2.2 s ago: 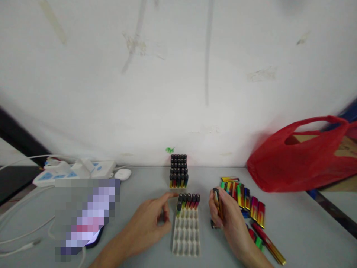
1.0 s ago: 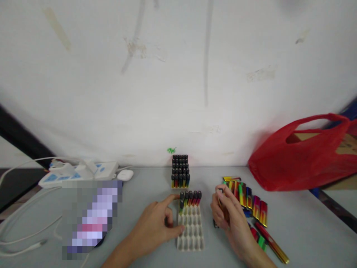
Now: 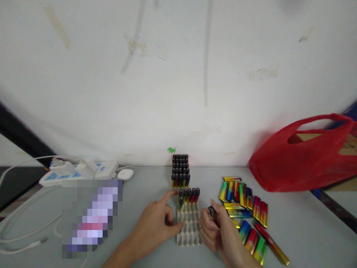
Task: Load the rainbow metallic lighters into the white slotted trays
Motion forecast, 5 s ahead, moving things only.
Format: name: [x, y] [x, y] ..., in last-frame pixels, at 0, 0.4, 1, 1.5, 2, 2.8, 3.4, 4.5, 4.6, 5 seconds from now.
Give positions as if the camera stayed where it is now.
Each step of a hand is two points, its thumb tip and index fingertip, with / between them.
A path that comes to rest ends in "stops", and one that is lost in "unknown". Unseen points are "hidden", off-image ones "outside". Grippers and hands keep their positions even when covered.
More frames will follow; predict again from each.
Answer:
gold rainbow metallic lighter: [212, 214] [209, 215] [207, 214] [208, 215] [203, 216] [190, 214] [189, 208] [185, 205] stops
gold rainbow metallic lighter: [235, 223] [235, 223] [235, 223] [235, 223] [235, 223] [235, 223] [235, 223] [222, 224] [217, 222] [213, 203]
right hand: [210, 199]/[214, 228] [207, 202]/[211, 229] [205, 201]/[210, 230] [205, 202]/[209, 228] [203, 206]/[195, 214] [195, 218]/[187, 207] [197, 215]/[190, 201] [214, 230]/[218, 225] [210, 228]/[215, 223] [209, 206]/[210, 206]

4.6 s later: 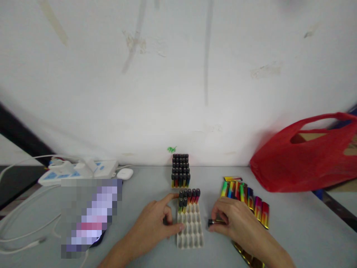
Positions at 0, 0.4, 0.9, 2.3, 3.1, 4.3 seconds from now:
white slotted tray: [190, 228] [190, 226] [190, 227] [190, 227] [193, 234] [187, 228]
gold rainbow metallic lighter: [185, 205] [185, 205] [185, 205] [185, 205] [190, 213] [182, 205]
gold rainbow metallic lighter: [218, 222] [214, 203] [215, 204] [215, 214] [210, 232] [214, 216]
left hand: [183, 226]/[182, 198] [182, 225]/[180, 188] [181, 227]/[185, 187] [181, 227]/[181, 196] [188, 229]/[179, 212] [180, 215]/[179, 197]
right hand: [210, 228]/[215, 222] [209, 206]/[210, 205] [209, 205]/[211, 206] [200, 214]/[205, 221] [206, 238]/[197, 232] [208, 195]/[206, 220]

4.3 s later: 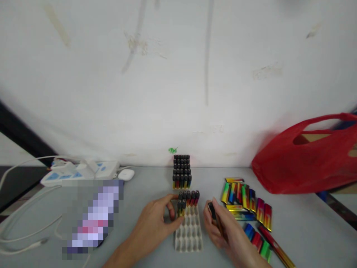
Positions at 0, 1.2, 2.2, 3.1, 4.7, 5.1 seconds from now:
gold rainbow metallic lighter: [216, 218] [213, 217] [210, 213] [207, 217] [205, 217] [206, 215]
left hand: [182, 217]/[181, 199] [184, 217]/[182, 202] [182, 217]/[181, 202] [182, 218]/[180, 204] [182, 217]/[180, 208] [182, 217]/[180, 207]
right hand: [210, 197]/[208, 222] [209, 199]/[209, 233] [209, 198]/[207, 227] [208, 202]/[203, 230] [205, 203]/[203, 229] [207, 206]/[197, 214]

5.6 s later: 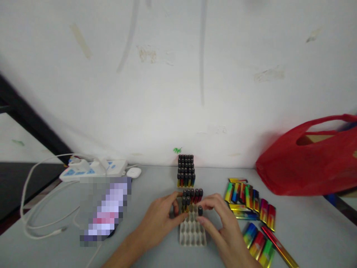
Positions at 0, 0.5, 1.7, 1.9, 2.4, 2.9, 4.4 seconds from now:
gold rainbow metallic lighter: [200, 211] [195, 211] [195, 208] [193, 204] stops
blue rainbow metallic lighter: [247, 216] [247, 216] [247, 216] [247, 216] [244, 215] [242, 214] [223, 197]
right hand: [201, 215]/[198, 211] [197, 216]/[194, 208] [195, 212]/[195, 204] [196, 209]/[197, 200] [226, 210]/[222, 209] [244, 218]/[237, 214] [216, 201]/[216, 201]

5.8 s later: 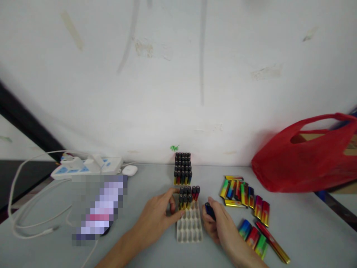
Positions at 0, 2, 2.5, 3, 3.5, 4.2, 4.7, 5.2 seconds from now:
blue rainbow metallic lighter: [210, 211] [209, 211] [208, 202] [197, 205] [196, 202] stops
right hand: [206, 196]/[210, 218] [209, 197]/[202, 216] [208, 206]/[202, 203] [197, 211]/[192, 203] [200, 208]/[196, 198] [200, 207]/[196, 199] [202, 205]/[197, 203] [219, 196]/[221, 185]

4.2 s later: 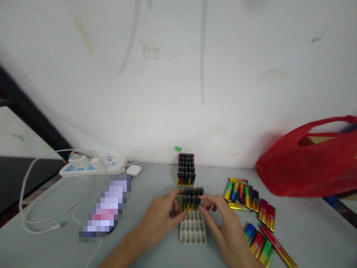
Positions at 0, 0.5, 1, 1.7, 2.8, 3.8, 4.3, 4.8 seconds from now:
green rainbow metallic lighter: [228, 191] [228, 191] [228, 189] [213, 207] [215, 211] stops
left hand: [186, 212]/[185, 202] [187, 212]/[185, 202] [186, 213]/[184, 201] [186, 212]/[185, 200] [185, 213]/[187, 188] [185, 213]/[190, 184] stops
right hand: [204, 209]/[200, 201] [206, 207]/[201, 204] [223, 198]/[225, 187] [217, 210]/[209, 198] [213, 194]/[209, 216] [213, 193]/[215, 219] [212, 195]/[220, 221] [211, 198]/[217, 220]

